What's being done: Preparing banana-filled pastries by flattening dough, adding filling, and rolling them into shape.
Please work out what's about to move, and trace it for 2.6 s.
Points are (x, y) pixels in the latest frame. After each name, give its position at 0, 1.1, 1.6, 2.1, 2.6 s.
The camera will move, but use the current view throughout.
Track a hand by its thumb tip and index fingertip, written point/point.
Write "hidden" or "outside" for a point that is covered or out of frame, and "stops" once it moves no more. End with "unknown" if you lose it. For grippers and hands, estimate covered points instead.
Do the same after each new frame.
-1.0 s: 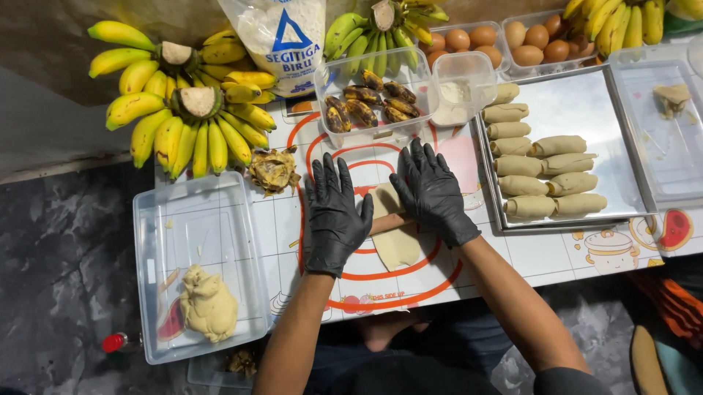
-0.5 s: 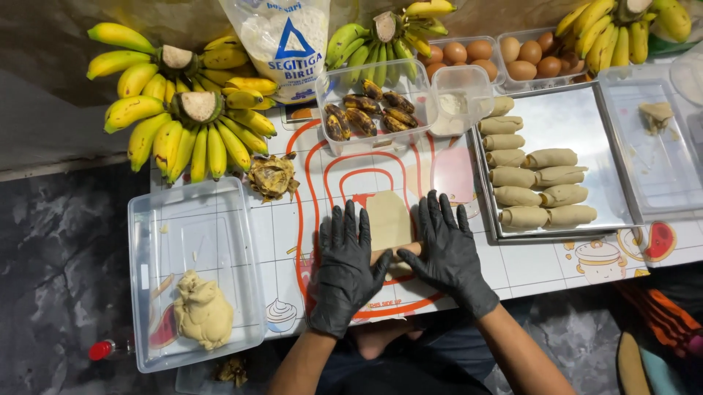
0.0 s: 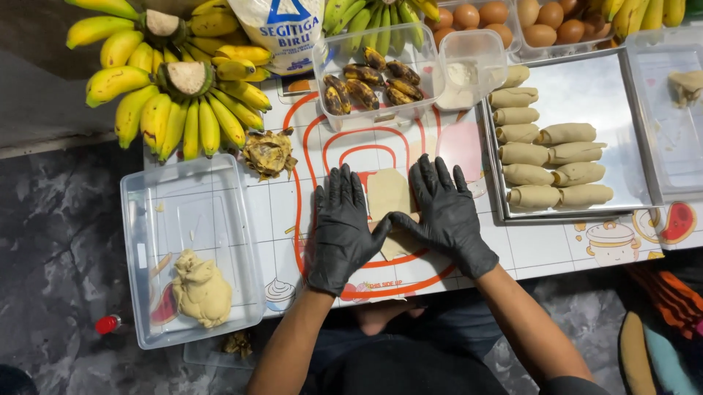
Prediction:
wooden rolling pin: (393, 224) (402, 257) (391, 216) (406, 259) (390, 206)
left hand: (392, 221)/(358, 173) (395, 269)/(373, 224) (373, 181)/(339, 141) (399, 262)/(364, 220) (370, 161)/(337, 133)
right hand: (390, 221)/(413, 167) (414, 262)/(429, 220) (402, 177)/(423, 141) (416, 271)/(448, 224) (405, 157)/(427, 130)

